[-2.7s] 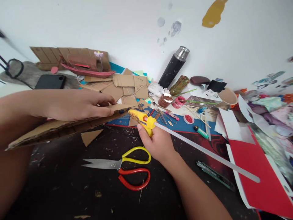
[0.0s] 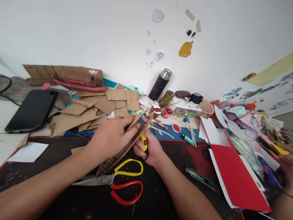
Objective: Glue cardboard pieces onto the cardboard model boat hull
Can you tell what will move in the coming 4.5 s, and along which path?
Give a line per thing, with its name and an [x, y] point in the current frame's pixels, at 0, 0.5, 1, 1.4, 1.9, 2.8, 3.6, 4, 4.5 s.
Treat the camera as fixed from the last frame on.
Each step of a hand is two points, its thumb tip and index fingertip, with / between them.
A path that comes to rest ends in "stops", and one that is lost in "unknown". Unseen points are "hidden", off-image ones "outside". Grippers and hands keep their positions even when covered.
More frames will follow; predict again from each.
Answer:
cardboard boat hull: [125, 147] [124, 149] [124, 154] stops
yellow hot glue gun: [144, 136] [143, 138] [142, 141] [142, 141] stops
right hand: [145, 121]/[140, 140] [143, 122]/[139, 144] [143, 121]/[138, 144] [142, 121]/[137, 143] [141, 121]/[137, 143] [142, 121]/[138, 145] [142, 121]/[136, 144] stops

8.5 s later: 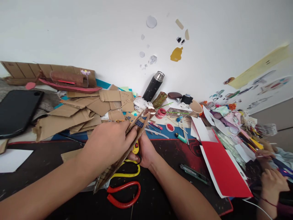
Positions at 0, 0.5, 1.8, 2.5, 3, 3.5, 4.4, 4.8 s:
cardboard boat hull: [122, 156] [122, 156] [116, 155] [106, 155] [105, 155] [107, 156] [107, 155] [109, 154]
yellow hot glue gun: [136, 144] [136, 144] [137, 140] [141, 132] [142, 130] [140, 132] [145, 127] [145, 129]
left hand: [134, 127]/[127, 133] [135, 128]/[128, 133] [130, 130]/[123, 129] [129, 126]/[119, 134] [130, 126]/[119, 137] [129, 129]/[119, 134] stops
right hand: [139, 121]/[129, 145] [138, 122]/[129, 145] [141, 122]/[131, 139] [139, 126]/[134, 142] [138, 126]/[133, 136] [139, 128]/[133, 143] [138, 126]/[137, 134] [140, 126]/[136, 135]

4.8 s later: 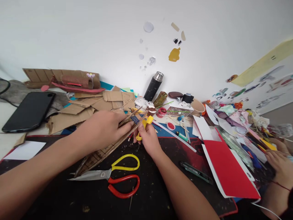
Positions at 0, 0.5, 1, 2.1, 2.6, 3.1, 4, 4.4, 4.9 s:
yellow hot glue gun: [143, 125] [145, 121] [137, 121] [136, 123] [142, 123] [143, 124] [139, 126] stops
left hand: [132, 123]/[121, 130] [133, 121]/[122, 131] [132, 129]/[122, 129] [132, 128]/[123, 130] unknown
right hand: [138, 121]/[136, 131] [139, 120]/[137, 129] [135, 122]/[133, 136] [134, 123]/[132, 138] [139, 121]/[132, 132] [139, 120]/[133, 131] [135, 123]/[132, 135] [135, 123]/[130, 137] [135, 123]/[130, 137]

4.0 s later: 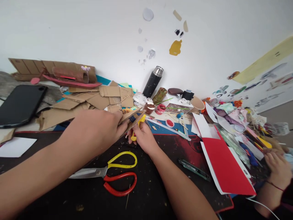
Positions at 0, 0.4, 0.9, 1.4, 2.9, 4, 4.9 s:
cardboard boat hull: [108, 142] [108, 142] [109, 144] [108, 146] [109, 148] [109, 147] [102, 145]

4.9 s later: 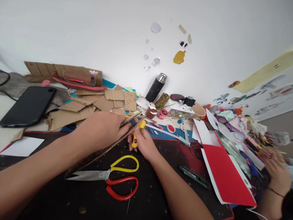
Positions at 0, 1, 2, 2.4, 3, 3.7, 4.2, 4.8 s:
cardboard boat hull: [106, 148] [103, 144] hidden hidden [88, 124] [106, 138] [104, 141] [101, 144]
yellow hot glue gun: [137, 130] [142, 124] [151, 121] [150, 120] [147, 122] [147, 121] [144, 122] [142, 122]
right hand: [135, 124]/[129, 138] [137, 122]/[134, 134] [146, 117]/[140, 126] [145, 117]/[140, 129] [141, 120]/[137, 137] [139, 120]/[138, 132] [136, 122]/[136, 135] [133, 123]/[135, 136]

